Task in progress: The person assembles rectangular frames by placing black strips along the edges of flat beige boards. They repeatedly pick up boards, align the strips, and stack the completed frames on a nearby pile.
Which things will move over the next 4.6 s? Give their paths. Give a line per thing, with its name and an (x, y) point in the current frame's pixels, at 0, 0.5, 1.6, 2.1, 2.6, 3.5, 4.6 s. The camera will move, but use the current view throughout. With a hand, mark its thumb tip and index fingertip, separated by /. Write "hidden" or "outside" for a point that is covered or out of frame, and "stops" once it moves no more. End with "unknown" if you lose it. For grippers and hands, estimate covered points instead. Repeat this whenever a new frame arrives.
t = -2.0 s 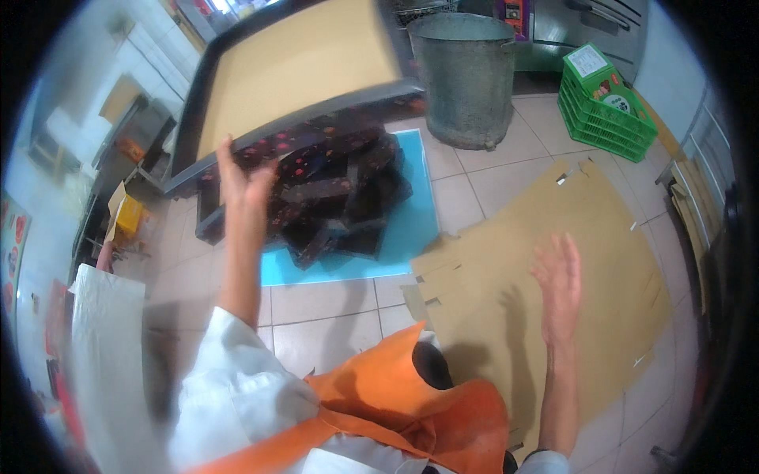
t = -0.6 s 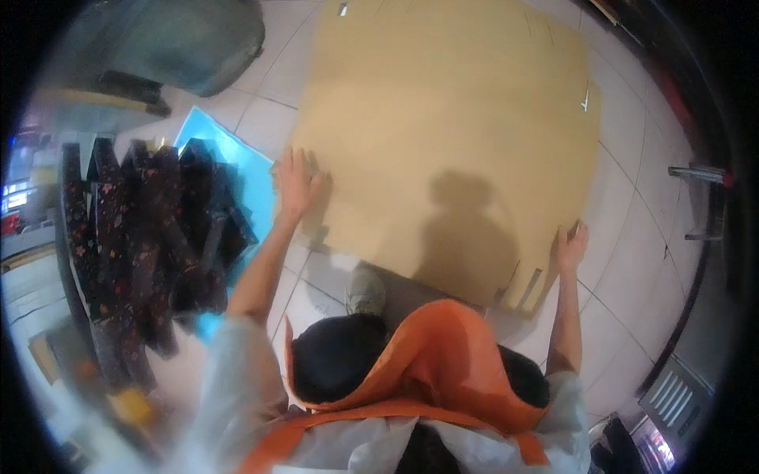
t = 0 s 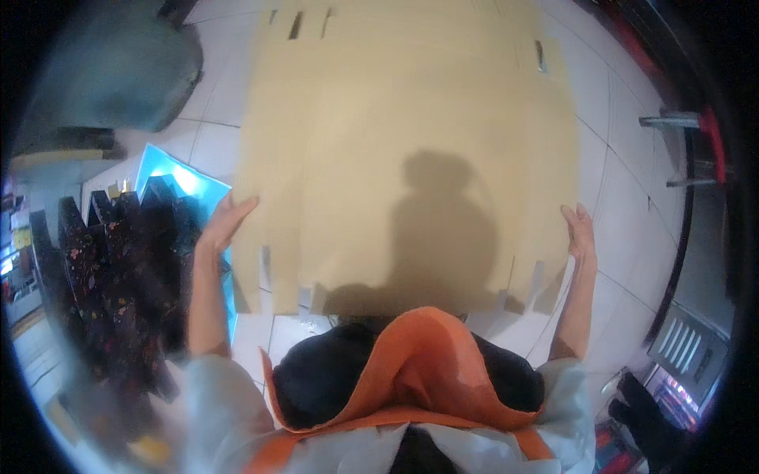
black floral cardboard box tray: (403, 148) (401, 149) (401, 153) (407, 170) (408, 161) (409, 149) (413, 137)
left hand: (255, 195)/(254, 188) (298, 201)/(276, 179) (304, 193)/(294, 167) (288, 247)/(312, 232) (301, 236)/(302, 230) (399, 219)/(444, 232) (414, 220)/(453, 231)
right hand: (565, 208)/(565, 200) (497, 195)/(515, 170) (503, 187)/(513, 172) (507, 184)/(529, 152) (524, 258)/(510, 235) (472, 234)/(474, 226) (473, 261)/(459, 242)

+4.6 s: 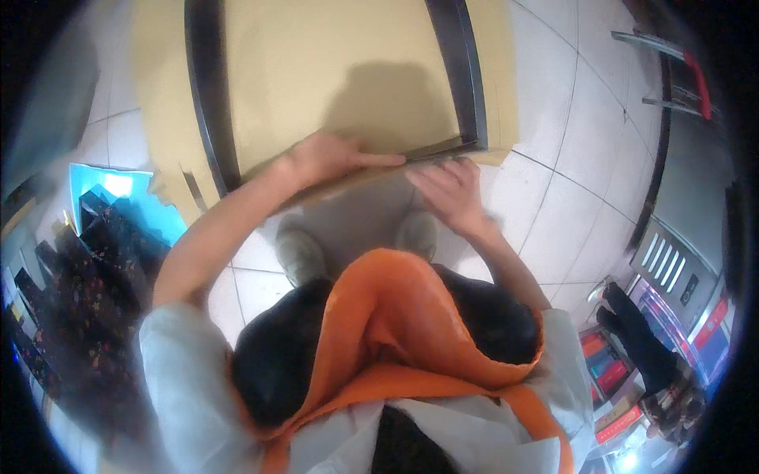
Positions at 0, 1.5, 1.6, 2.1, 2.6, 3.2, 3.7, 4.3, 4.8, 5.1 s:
black floral cardboard box tray: (332, 59) (296, 52) (302, 47) (321, 31) (341, 32) (430, 35) (421, 51) (326, 34) (315, 85) (320, 95)
left hand: (353, 154)/(402, 160) (279, 208)/(254, 198) (276, 207)/(252, 194) (269, 192)/(245, 167) (213, 168)/(205, 145) (364, 138)/(387, 113) (347, 136)/(369, 107) (208, 140)/(217, 111) (234, 215)/(229, 205) (228, 206)/(225, 193)
right hand: (432, 190)/(411, 172) (450, 140)/(452, 119) (451, 140)/(451, 118) (446, 154)/(453, 131) (450, 175)/(440, 150) (373, 157)/(374, 133) (389, 122)/(404, 90) (459, 127)/(478, 98) (500, 161)/(491, 131) (464, 163)/(442, 153)

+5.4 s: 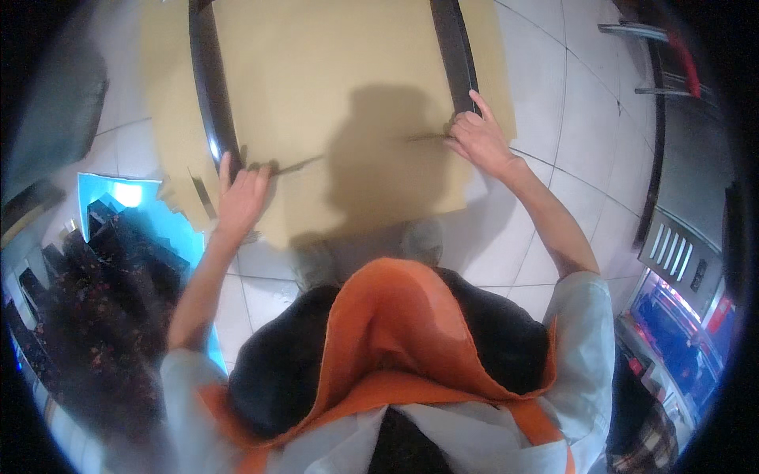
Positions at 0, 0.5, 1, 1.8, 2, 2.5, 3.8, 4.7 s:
black floral cardboard box tray: (334, 77) (338, 73) (344, 76) (343, 78) (313, 90) (286, 109) (297, 90) (323, 69)
left hand: (261, 184)/(263, 166) (347, 155)/(395, 149) (375, 154)/(394, 131) (376, 159)/(388, 145) (375, 161)/(386, 149) (338, 130)/(352, 119) (279, 233)/(276, 222) (331, 170)/(317, 145)
right hand: (452, 145)/(457, 138) (427, 155)/(431, 149) (416, 157)/(421, 146) (453, 203)/(454, 187) (454, 145)/(458, 120) (427, 107)/(416, 86) (434, 108)/(446, 97) (447, 133)/(443, 102)

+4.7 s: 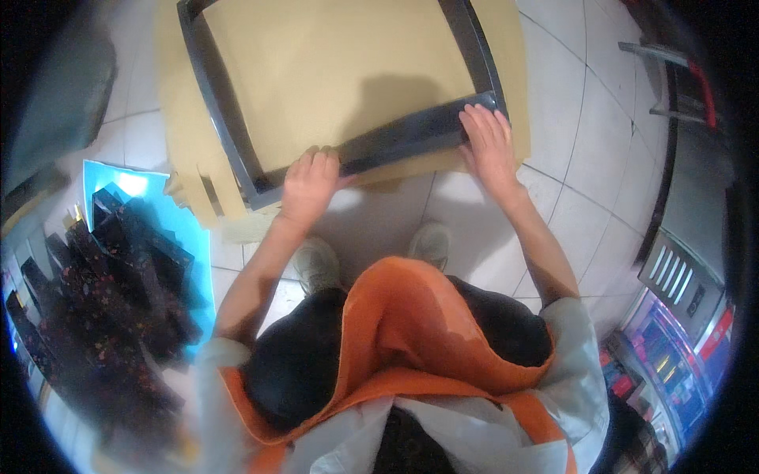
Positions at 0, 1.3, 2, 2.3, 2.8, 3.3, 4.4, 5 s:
beige cardboard box blank with black flaps: hidden hidden (275, 64) (275, 64) (275, 64) (338, 23) (349, 87) (334, 78)
left hand: (344, 177)/(331, 151) (262, 178)/(262, 178) outside outside (162, 471)/(151, 441) (201, 119)/(188, 129) (214, 162)/(201, 153) (235, 161)/(221, 143)
right hand: (463, 146)/(462, 115) (492, 105)/(497, 96) unknown

